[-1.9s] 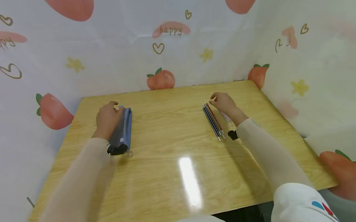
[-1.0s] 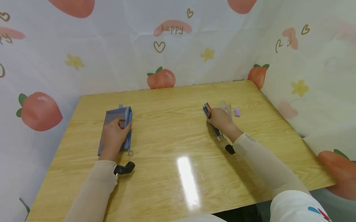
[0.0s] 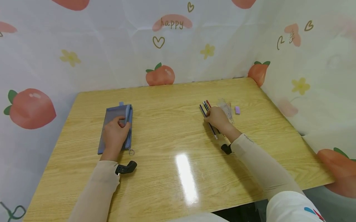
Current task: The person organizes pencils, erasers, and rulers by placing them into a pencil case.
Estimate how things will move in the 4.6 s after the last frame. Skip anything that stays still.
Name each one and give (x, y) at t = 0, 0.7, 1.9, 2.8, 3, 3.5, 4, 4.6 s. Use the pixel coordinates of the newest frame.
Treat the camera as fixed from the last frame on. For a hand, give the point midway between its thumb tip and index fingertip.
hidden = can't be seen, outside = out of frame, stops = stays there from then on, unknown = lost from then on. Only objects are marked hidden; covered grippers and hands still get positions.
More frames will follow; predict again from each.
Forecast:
blue mesh pencil case: (116, 128) (120, 128) (140, 126) (153, 126) (155, 126) (157, 126) (160, 127) (161, 128)
blue striped pencil: (209, 121) (200, 120) (187, 121) (178, 122) (177, 123) (174, 125) (172, 126) (170, 127)
left hand: (123, 121) (126, 120) (143, 118) (154, 119) (155, 119) (159, 119) (163, 119) (164, 120)
right hand: (204, 119) (198, 115) (184, 116) (176, 118) (174, 118) (171, 120) (169, 120) (168, 120)

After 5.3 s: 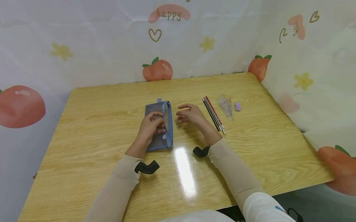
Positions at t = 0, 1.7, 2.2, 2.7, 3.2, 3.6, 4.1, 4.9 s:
dark teal pencil: (211, 114) (211, 114) (208, 115) (208, 115) (202, 115) (198, 114) (190, 116) (179, 120)

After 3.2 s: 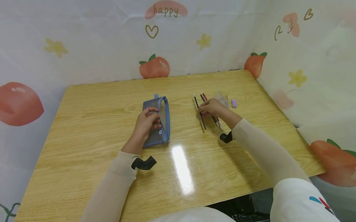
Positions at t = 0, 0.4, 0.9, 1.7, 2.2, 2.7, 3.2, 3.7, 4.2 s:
dark teal pencil: (200, 112) (196, 111) (187, 113) (177, 117) (172, 120) (167, 120) (167, 121) hidden hidden
right hand: (197, 109) (193, 107) (185, 109) (175, 113) (169, 116) (166, 117) (164, 117) (162, 118) (175, 112)

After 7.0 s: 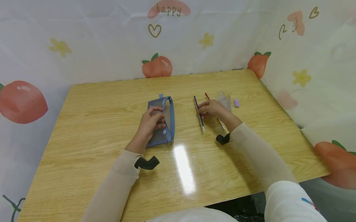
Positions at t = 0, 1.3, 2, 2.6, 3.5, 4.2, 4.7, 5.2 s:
black pencil: (199, 113) (182, 119) (179, 119) (175, 121) (171, 121) hidden hidden hidden
right hand: (196, 109) (179, 115) (175, 115) (171, 114) (168, 114) (168, 114) (188, 108) (211, 106)

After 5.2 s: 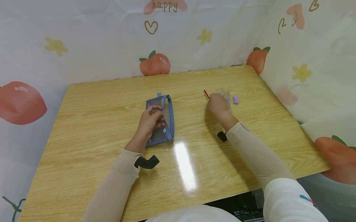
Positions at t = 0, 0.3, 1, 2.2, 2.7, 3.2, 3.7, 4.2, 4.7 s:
yellow pencil: (214, 110) (214, 110) (212, 111) (195, 114) (187, 114) (181, 119) (176, 119) (172, 119) (171, 118)
right hand: (210, 104) (212, 104) (209, 105) (192, 108) (185, 107) (177, 111) (172, 112) (169, 112) (168, 112)

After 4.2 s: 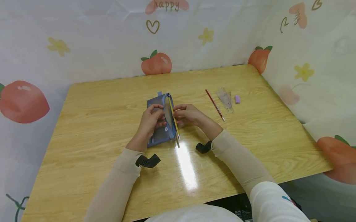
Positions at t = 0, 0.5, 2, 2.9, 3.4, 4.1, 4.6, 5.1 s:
red pencil: (215, 105) (215, 105) (215, 105) (215, 105) (215, 105) (215, 105) (210, 104) (208, 105)
right hand: (171, 112) (170, 111) (167, 111) (194, 99) (212, 101) (212, 103) (208, 103) (205, 102)

